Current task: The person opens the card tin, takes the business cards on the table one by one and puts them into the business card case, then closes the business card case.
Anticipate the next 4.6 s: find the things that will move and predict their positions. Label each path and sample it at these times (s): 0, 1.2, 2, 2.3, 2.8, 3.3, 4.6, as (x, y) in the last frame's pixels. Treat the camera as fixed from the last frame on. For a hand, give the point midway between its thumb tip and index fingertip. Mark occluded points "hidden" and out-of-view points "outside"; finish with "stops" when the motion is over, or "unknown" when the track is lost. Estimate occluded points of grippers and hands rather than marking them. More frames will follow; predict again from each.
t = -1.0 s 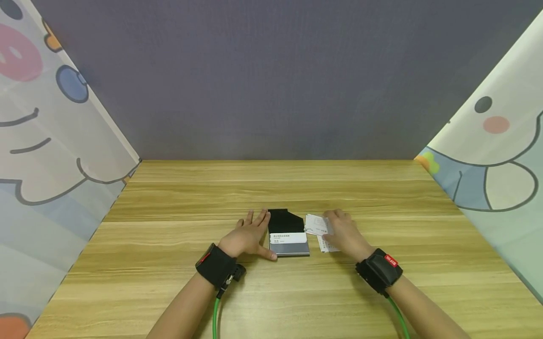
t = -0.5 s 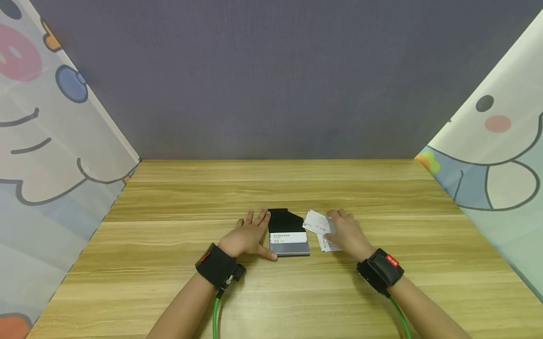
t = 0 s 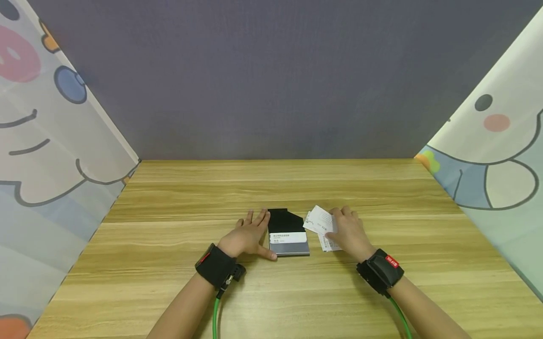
white business card with green logo: (322, 220) (296, 218) (288, 227) (287, 229) (287, 233) (287, 236) (288, 239)
right hand: (331, 227) (308, 219) (296, 225) (294, 226) (295, 230) (296, 237) (322, 228)

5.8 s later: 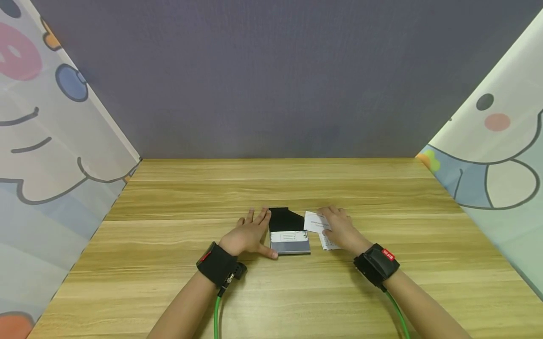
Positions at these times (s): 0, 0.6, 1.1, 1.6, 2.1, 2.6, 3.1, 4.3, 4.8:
white business card with yellow curve: (320, 223) (321, 221) (317, 218) (301, 220) (290, 224) (289, 229) (289, 231) (288, 236) (289, 237)
right hand: (322, 225) (326, 220) (325, 215) (307, 216) (294, 220) (291, 223) (293, 228) (300, 231) (325, 228)

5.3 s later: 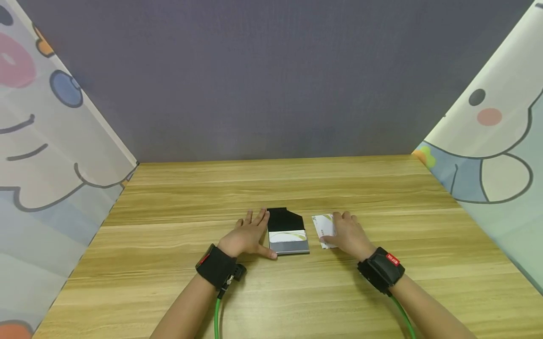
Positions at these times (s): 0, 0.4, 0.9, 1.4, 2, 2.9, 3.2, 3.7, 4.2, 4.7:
white business card with yellow curve: (327, 230) (327, 230) (327, 229) (326, 223) (319, 216) (292, 219) (288, 223) (287, 229) (287, 231) (286, 236)
right hand: (330, 231) (331, 230) (333, 232) (333, 227) (327, 216) (300, 219) (294, 222) (290, 225) (291, 229) (294, 237)

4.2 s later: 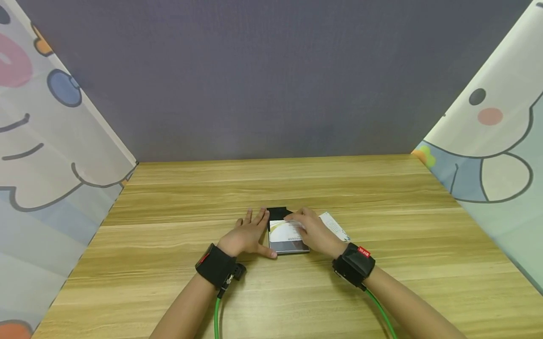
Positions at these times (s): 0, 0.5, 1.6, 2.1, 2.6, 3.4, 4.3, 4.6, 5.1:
white business card with green logo: (333, 227) (333, 227) (333, 227) (327, 227) (328, 227) (328, 225) (330, 213) (331, 214) (323, 216)
right hand: (291, 229) (294, 237) (314, 227) (332, 231) (334, 234) (334, 233) (337, 217) (338, 218) (331, 217)

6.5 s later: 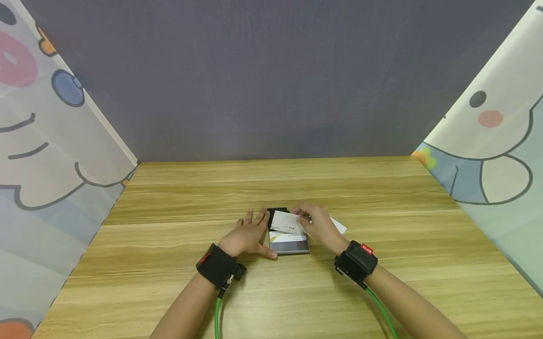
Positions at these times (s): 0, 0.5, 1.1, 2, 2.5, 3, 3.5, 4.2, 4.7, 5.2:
white business card with green logo: (288, 223) (287, 228) (287, 230) (286, 235) stops
white business card with black text: (338, 226) (338, 226) (338, 226) (338, 226) (338, 226) (338, 226) (322, 221) stops
right hand: (294, 220) (291, 223) (290, 226) (292, 237) (292, 236) (306, 228) (322, 226) (327, 226) (328, 227) (330, 221)

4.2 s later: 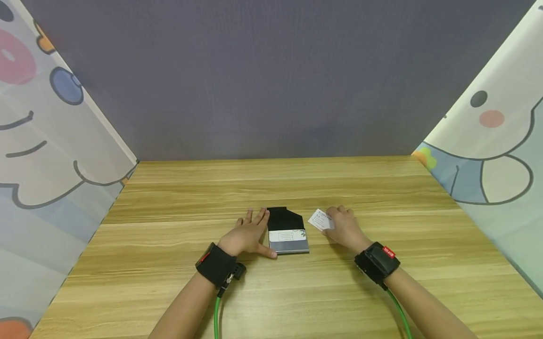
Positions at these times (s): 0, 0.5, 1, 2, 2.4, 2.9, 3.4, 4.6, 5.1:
white business card with black text: (323, 223) (323, 225) (323, 225) (302, 219) (290, 221) (286, 227) (286, 230) (285, 236) (287, 235)
right hand: (327, 226) (328, 227) (330, 220) (308, 215) (294, 216) (289, 221) (287, 225) (287, 234) (294, 230)

